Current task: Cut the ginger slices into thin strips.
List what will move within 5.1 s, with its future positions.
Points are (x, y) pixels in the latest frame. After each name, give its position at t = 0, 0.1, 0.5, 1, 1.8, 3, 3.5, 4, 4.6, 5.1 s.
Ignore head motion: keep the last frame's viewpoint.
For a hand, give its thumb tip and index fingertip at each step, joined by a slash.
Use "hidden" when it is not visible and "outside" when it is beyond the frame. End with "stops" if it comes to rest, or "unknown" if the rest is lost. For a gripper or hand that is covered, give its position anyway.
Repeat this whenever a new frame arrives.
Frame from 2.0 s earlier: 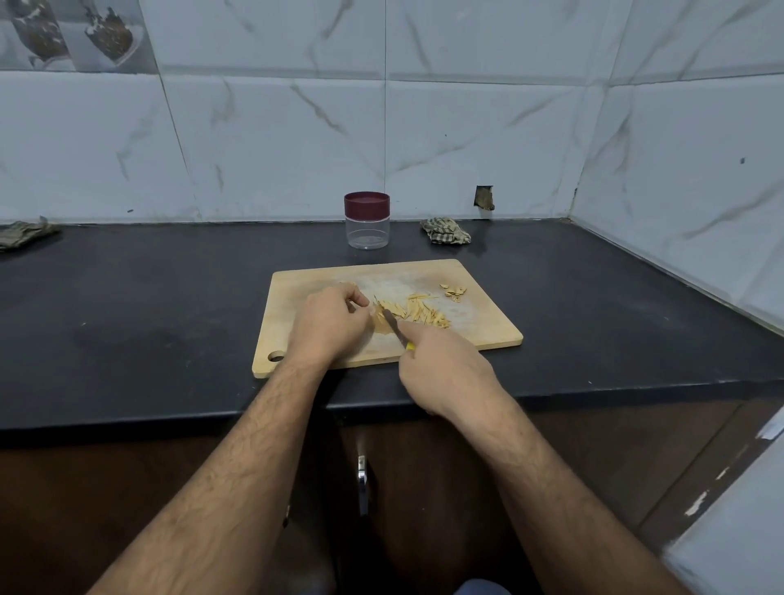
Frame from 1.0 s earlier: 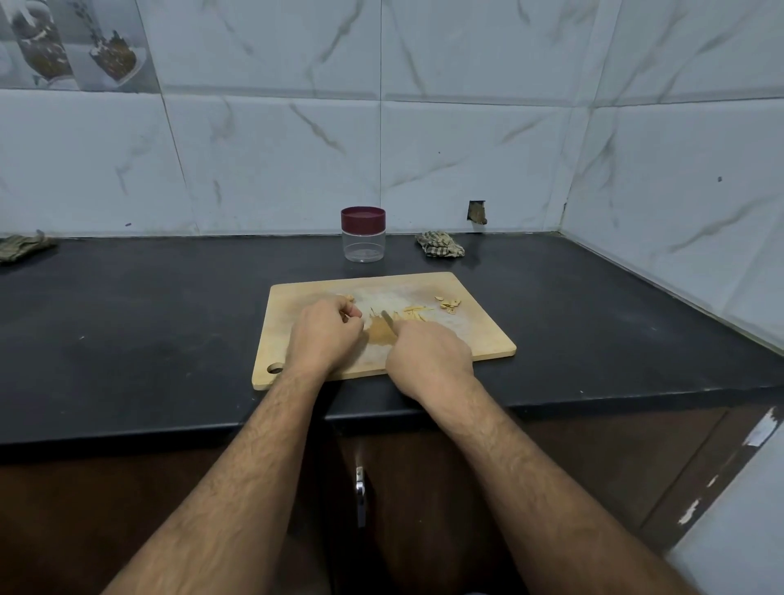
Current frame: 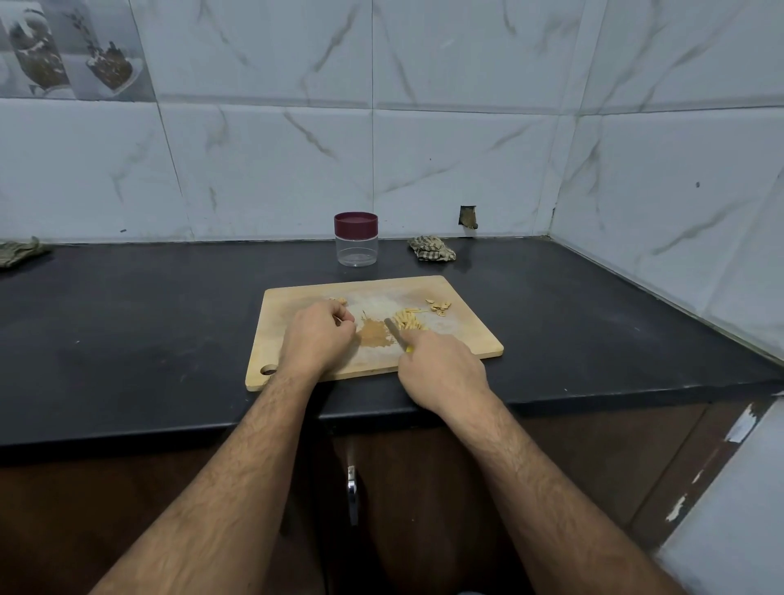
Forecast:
small knife with yellow handle: (399, 337) (403, 339) (407, 339) (377, 311) (373, 289) (371, 293) (359, 321) (356, 328) stops
large ginger piece: hidden hidden hidden (334, 308) (336, 302) (341, 315) (337, 316) (340, 317) (346, 319) (346, 321)
left hand: (344, 319)/(354, 323) (343, 320)/(354, 324) (343, 318)/(354, 322) (308, 304)/(311, 293) (347, 297)/(321, 289) (342, 325)/(333, 303) (341, 324)/(335, 304) (341, 323)/(338, 309) stops
right hand: (415, 349)/(399, 323) (417, 351)/(401, 321) (420, 352)/(408, 318) (390, 330)/(380, 323) (385, 315)/(382, 313) (373, 307)/(373, 272) (375, 333)/(357, 304) (374, 344)/(355, 317) (371, 352)/(351, 334) (371, 358)/(353, 335)

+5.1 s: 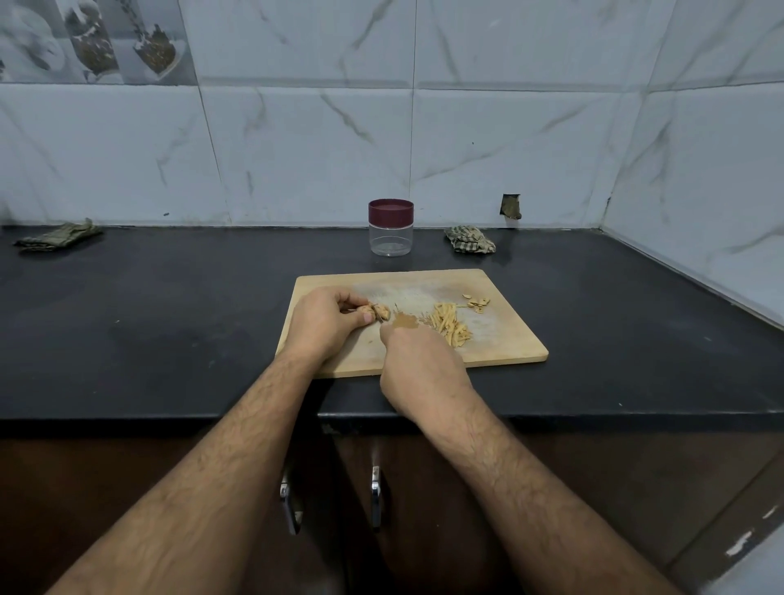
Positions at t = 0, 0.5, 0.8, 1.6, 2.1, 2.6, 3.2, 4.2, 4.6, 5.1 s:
small knife with yellow handle: (381, 325) (380, 324) (379, 324) (394, 341) (387, 332) (389, 324) (387, 323) (397, 315) (412, 327) (412, 336)
large ginger piece: (376, 313) (377, 312) (376, 313) (375, 311) (374, 310) (370, 310) (367, 310) (364, 309) (357, 307) (348, 304)
left hand: (373, 314)/(368, 303) (371, 313)/(368, 303) (370, 314)/(367, 306) (369, 314)/(364, 307) (370, 314)/(363, 303) (365, 315)/(364, 295) (367, 317)/(369, 300) (365, 316)/(362, 314) (364, 309)/(355, 293) (349, 304)/(350, 293)
right hand: (401, 355)/(382, 329) (399, 353)/(382, 334) (395, 354)/(382, 334) (410, 358)/(391, 334) (403, 356)/(383, 323) (408, 350)/(390, 315) (405, 350)/(387, 318) (416, 336)/(397, 309) (430, 346)/(413, 318) (431, 352)/(405, 314)

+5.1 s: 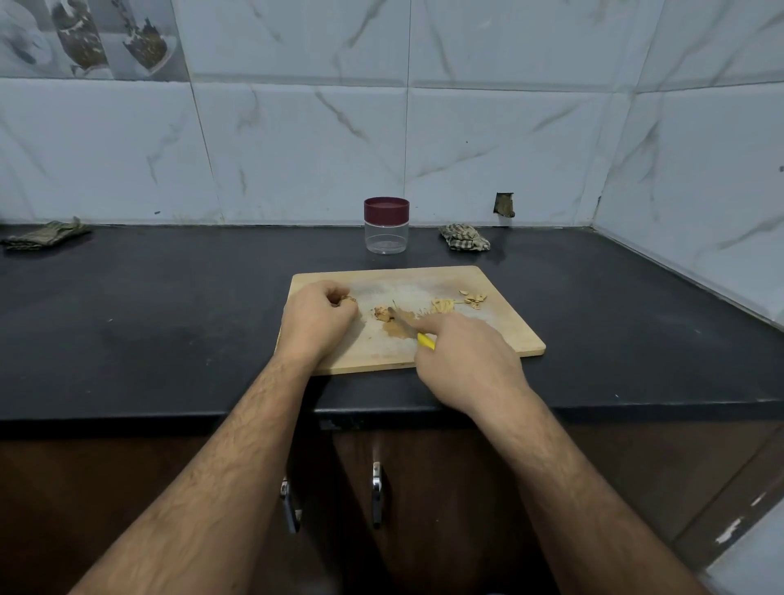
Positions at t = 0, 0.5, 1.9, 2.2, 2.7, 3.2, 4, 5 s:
small knife with yellow handle: (413, 331) (389, 313) (377, 270) (374, 263) (409, 294) (414, 336) (425, 334) (415, 321)
large ginger piece: (347, 301) (354, 304) (353, 309) (355, 307) (368, 308) (375, 314) (382, 312) (384, 314)
small ginger knob: (383, 314) (369, 302) hidden hidden (380, 282) stops
left hand: (347, 300)/(349, 289) (357, 308)/(358, 294) (354, 304)/(353, 295) (358, 305)/(359, 297) (372, 312)/(368, 297) (385, 323)/(375, 300) (371, 306)/(372, 318) (389, 322)/(386, 306)
right hand: (433, 347)/(405, 310) (400, 319)/(389, 309) (363, 289)/(382, 286) (367, 281)/(382, 278) (415, 305)/(407, 304) (429, 349)/(410, 325) (440, 352)/(426, 340) (423, 334)/(420, 339)

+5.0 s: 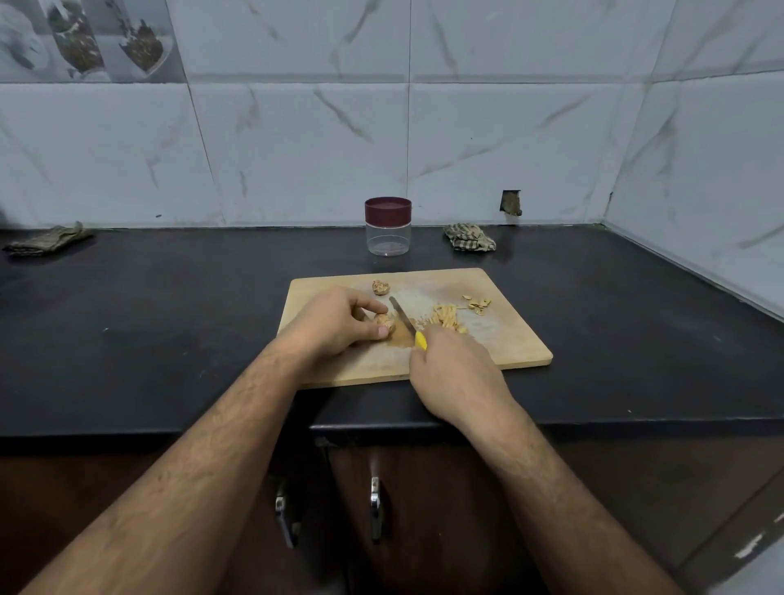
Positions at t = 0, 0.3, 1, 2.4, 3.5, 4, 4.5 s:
small knife with yellow handle: (414, 331) (412, 331) (400, 329) (409, 336) (405, 352) (400, 334) (388, 329)
left hand: (388, 331)/(386, 313) (386, 330)/(381, 310) (383, 328)/(386, 323) (383, 329)/(380, 313) (383, 326)/(378, 309) (379, 326)/(387, 330) (378, 326)/(382, 325)
right hand: (422, 345)/(420, 350) (424, 345)/(422, 351) (411, 340)/(411, 344) (425, 359)/(419, 365) (425, 386)/(420, 377) (417, 351)/(414, 352) (403, 351)/(399, 343)

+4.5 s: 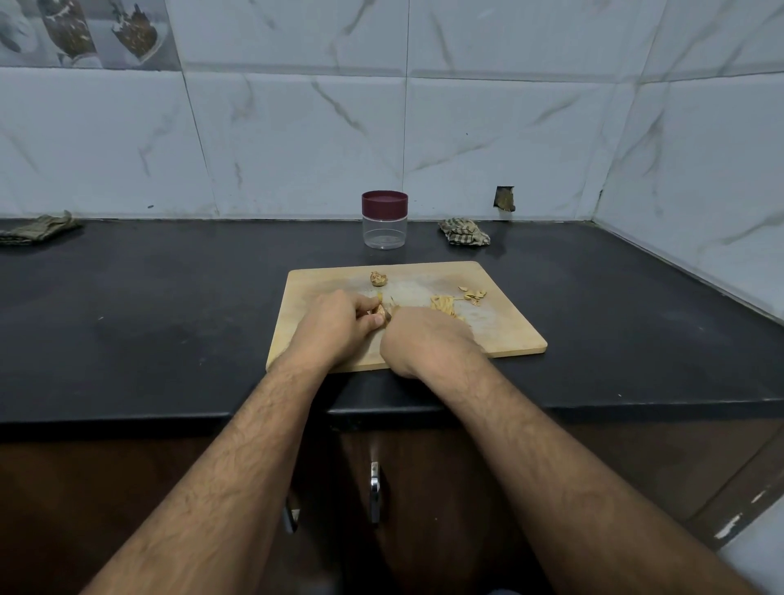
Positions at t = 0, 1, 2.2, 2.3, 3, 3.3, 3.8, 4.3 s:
small knife with yellow handle: (388, 317) (404, 319) (413, 324) (415, 326) (397, 318) (393, 319) (388, 317) (412, 337)
left hand: (377, 315)/(380, 315) (380, 317)/(372, 312) (380, 313)/(361, 330) (380, 312)/(368, 326) (386, 314)/(391, 312) (384, 316)/(395, 314) (383, 317)/(384, 323) (385, 316)/(378, 307)
right hand: (403, 338)/(399, 331) (417, 332)/(418, 336) (426, 338)/(427, 343) (427, 338)/(427, 347) (411, 330)/(414, 332) (409, 331)/(410, 332) (408, 338)/(404, 339) (425, 357)/(425, 361)

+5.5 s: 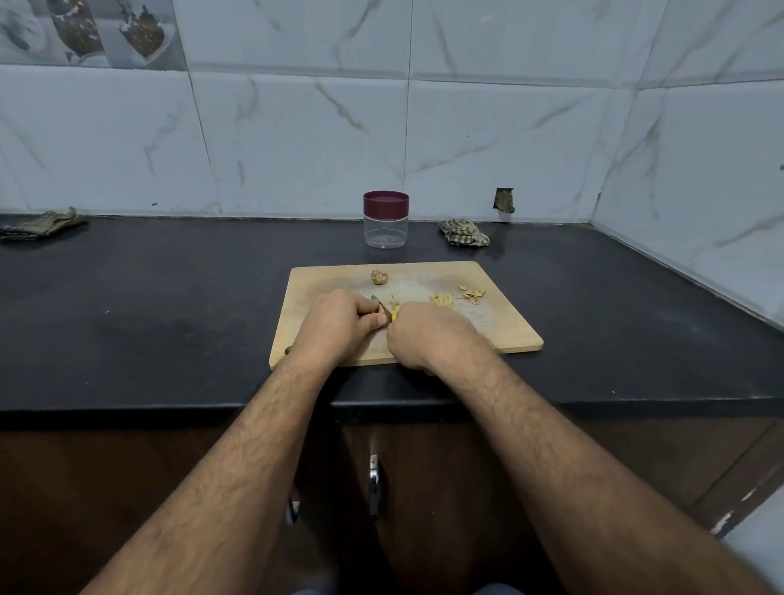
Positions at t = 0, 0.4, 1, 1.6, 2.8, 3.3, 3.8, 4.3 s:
small knife with yellow handle: (387, 313) (400, 335) (409, 333) (410, 319) (388, 316) (386, 317) (409, 343) (401, 326)
left hand: (381, 315)/(379, 323) (383, 313)/(378, 305) (380, 316)/(374, 302) (381, 317)/(378, 315) (382, 318)/(375, 330) (384, 318)/(378, 321) (385, 319)/(373, 317) (380, 316)/(380, 310)
right hand: (403, 328)/(404, 337) (422, 362)/(417, 358) (423, 353)/(427, 373) (425, 339)/(422, 353) (407, 348)/(401, 341) (409, 349)/(404, 346) (429, 375)/(426, 377) (414, 345)/(413, 345)

